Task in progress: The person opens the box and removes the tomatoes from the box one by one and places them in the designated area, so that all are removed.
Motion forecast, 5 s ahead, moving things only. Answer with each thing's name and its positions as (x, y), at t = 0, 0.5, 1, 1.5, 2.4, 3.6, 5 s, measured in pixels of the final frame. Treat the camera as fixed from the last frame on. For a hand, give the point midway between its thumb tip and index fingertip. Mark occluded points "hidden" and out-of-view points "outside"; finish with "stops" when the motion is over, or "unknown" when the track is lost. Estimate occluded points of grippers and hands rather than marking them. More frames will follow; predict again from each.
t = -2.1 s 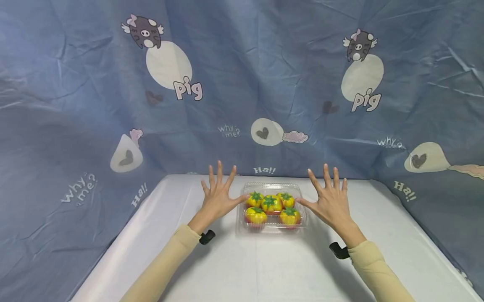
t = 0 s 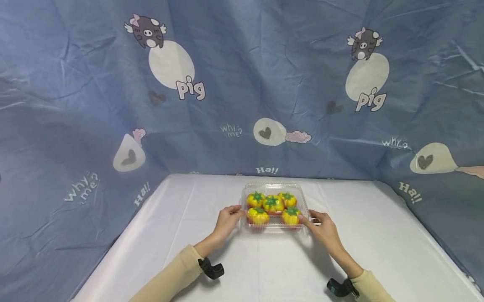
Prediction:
left hand: (239, 209) (241, 209) (245, 212) (245, 216) (244, 212) (235, 210) (237, 178)
right hand: (300, 214) (300, 214) (302, 215) (304, 219) (297, 228) (305, 215) (307, 180)

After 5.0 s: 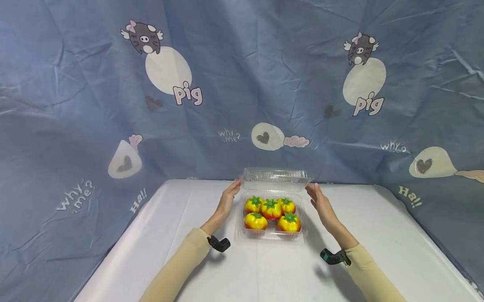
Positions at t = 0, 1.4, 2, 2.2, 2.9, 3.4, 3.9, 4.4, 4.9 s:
left hand: (235, 183) (236, 190) (236, 202) (235, 206) (237, 211) stops
right hand: (306, 185) (302, 191) (304, 197) (304, 199) (309, 205) (308, 204) (305, 200) (290, 200) (278, 204)

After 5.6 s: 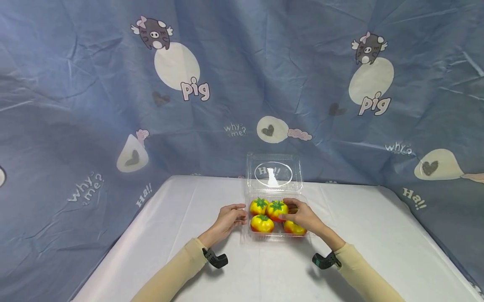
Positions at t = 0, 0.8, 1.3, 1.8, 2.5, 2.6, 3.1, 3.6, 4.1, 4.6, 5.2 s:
yellow-red toy tomato: (278, 211) (278, 211) (280, 207) (286, 203) (298, 199) (301, 199) (313, 196) (325, 194) (333, 195) (336, 198) (336, 201)
right hand: (276, 208) (274, 209) (277, 206) (284, 201) (296, 199) (299, 198) (311, 195) (323, 193) (331, 194) (334, 197) (334, 201)

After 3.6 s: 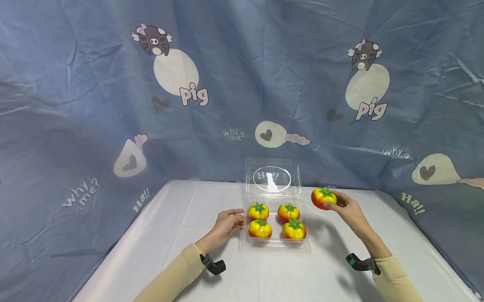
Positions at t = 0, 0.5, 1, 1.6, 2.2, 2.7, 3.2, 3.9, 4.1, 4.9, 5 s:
yellow-red toy tomato: (324, 199) (331, 200) (334, 203) (334, 206) (332, 210) stops
right hand: (321, 197) (330, 198) (333, 201) (333, 205) (332, 209) stops

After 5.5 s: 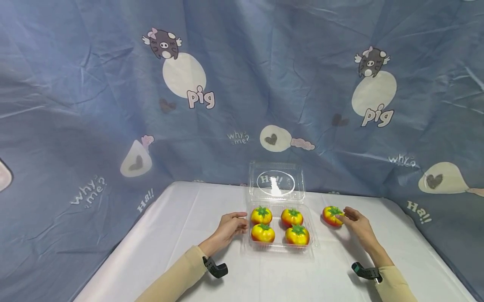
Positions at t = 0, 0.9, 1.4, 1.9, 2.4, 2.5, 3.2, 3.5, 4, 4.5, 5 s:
right hand: (336, 211) (339, 208) (338, 207) (336, 204) (329, 203) (327, 203) (311, 212) (308, 214) (303, 223) (300, 225) (297, 229)

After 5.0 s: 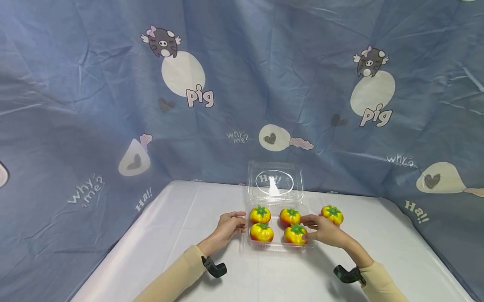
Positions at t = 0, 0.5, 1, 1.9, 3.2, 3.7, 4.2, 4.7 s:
yellow-red toy tomato: (296, 235) (295, 235) (290, 235) (289, 235) (288, 233) (288, 231) (288, 229) (290, 226)
right hand: (296, 229) (293, 232) (288, 232) (286, 234) (285, 231) (286, 229) (287, 226) (289, 224)

